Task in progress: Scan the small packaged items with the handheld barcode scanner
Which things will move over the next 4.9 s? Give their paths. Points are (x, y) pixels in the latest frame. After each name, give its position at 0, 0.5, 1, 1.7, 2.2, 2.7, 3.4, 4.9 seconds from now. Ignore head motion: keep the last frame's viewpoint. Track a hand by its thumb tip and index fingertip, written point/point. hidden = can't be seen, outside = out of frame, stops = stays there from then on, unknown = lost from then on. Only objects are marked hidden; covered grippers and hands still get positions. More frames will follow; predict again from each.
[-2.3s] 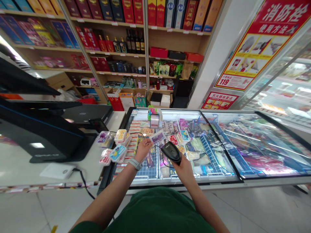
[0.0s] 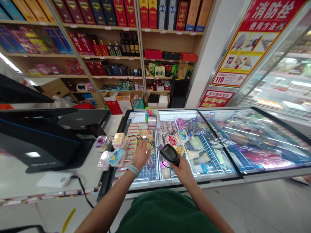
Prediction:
black handheld barcode scanner: (170, 154) (181, 154) (180, 155) (178, 154) (172, 154) (170, 154) (168, 155) (186, 154)
clear box with red label: (172, 140) (171, 140) (170, 139) (162, 139) (154, 139) (155, 139) (105, 148) (105, 156)
left hand: (149, 149)/(149, 141) (176, 144)/(175, 138) (175, 147)/(174, 142) unknown
right hand: (173, 163)/(172, 156) (182, 162)/(183, 157) (181, 162)/(182, 157) (179, 162)/(180, 157) (174, 162)/(175, 157) (173, 163)/(173, 158) (171, 162)/(171, 157) (186, 161)/(187, 158)

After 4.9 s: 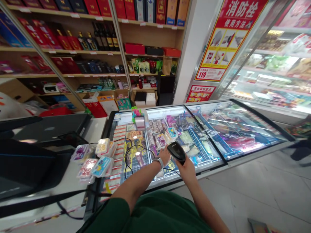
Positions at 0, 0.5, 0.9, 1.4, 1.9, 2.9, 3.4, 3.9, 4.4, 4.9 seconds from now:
black handheld barcode scanner: (177, 152) (171, 152) (171, 153) (158, 157) (154, 159) (154, 159) (154, 160) (155, 158) (157, 156) (174, 152)
clear box with yellow label: hidden hidden (157, 153) (138, 151) (137, 151) (136, 150) (72, 163) (77, 153) stops
right hand: (177, 159)/(178, 156) (173, 159)/(174, 154) (172, 160)/(173, 155) (161, 166)/(161, 161) (157, 168)/(157, 162) (159, 167)/(158, 161) (158, 167)/(157, 162) (159, 166)/(158, 159) (161, 164)/(160, 159) (174, 160)/(176, 155)

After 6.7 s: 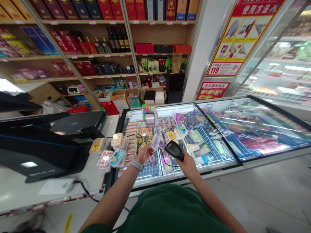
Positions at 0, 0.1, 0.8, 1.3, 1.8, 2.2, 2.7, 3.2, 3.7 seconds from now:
black handheld barcode scanner: (174, 150) (172, 151) (167, 154) (166, 153) (165, 153) (166, 153) (173, 149) (184, 152) (180, 151)
clear box with purple and white label: (155, 142) (151, 142) (151, 144) (149, 144) (112, 149) (117, 141) stops
left hand: (152, 143)/(155, 146) (146, 144)/(151, 145) (144, 146)/(149, 146) (144, 148)/(148, 148) (117, 153)/(111, 147) (119, 145)/(114, 141) (151, 142)/(149, 134) (174, 142)/(172, 131) (172, 139)/(170, 136)
right hand: (177, 158)/(177, 153) (176, 159)/(175, 154) (172, 162)/(171, 156) (171, 162)/(170, 155) (170, 161)/(169, 155) (171, 161)/(169, 154) (177, 157)/(177, 152) (185, 159)/(186, 154) (182, 158)/(182, 152)

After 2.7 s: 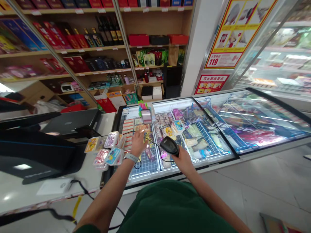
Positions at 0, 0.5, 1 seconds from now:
black handheld barcode scanner: (170, 146) (180, 148) (177, 147)
left hand: (147, 140)/(145, 131) (172, 138)/(169, 127) (169, 135)/(167, 132)
right hand: (173, 154)/(173, 149) (181, 155)/(182, 150) (178, 154)/(178, 149)

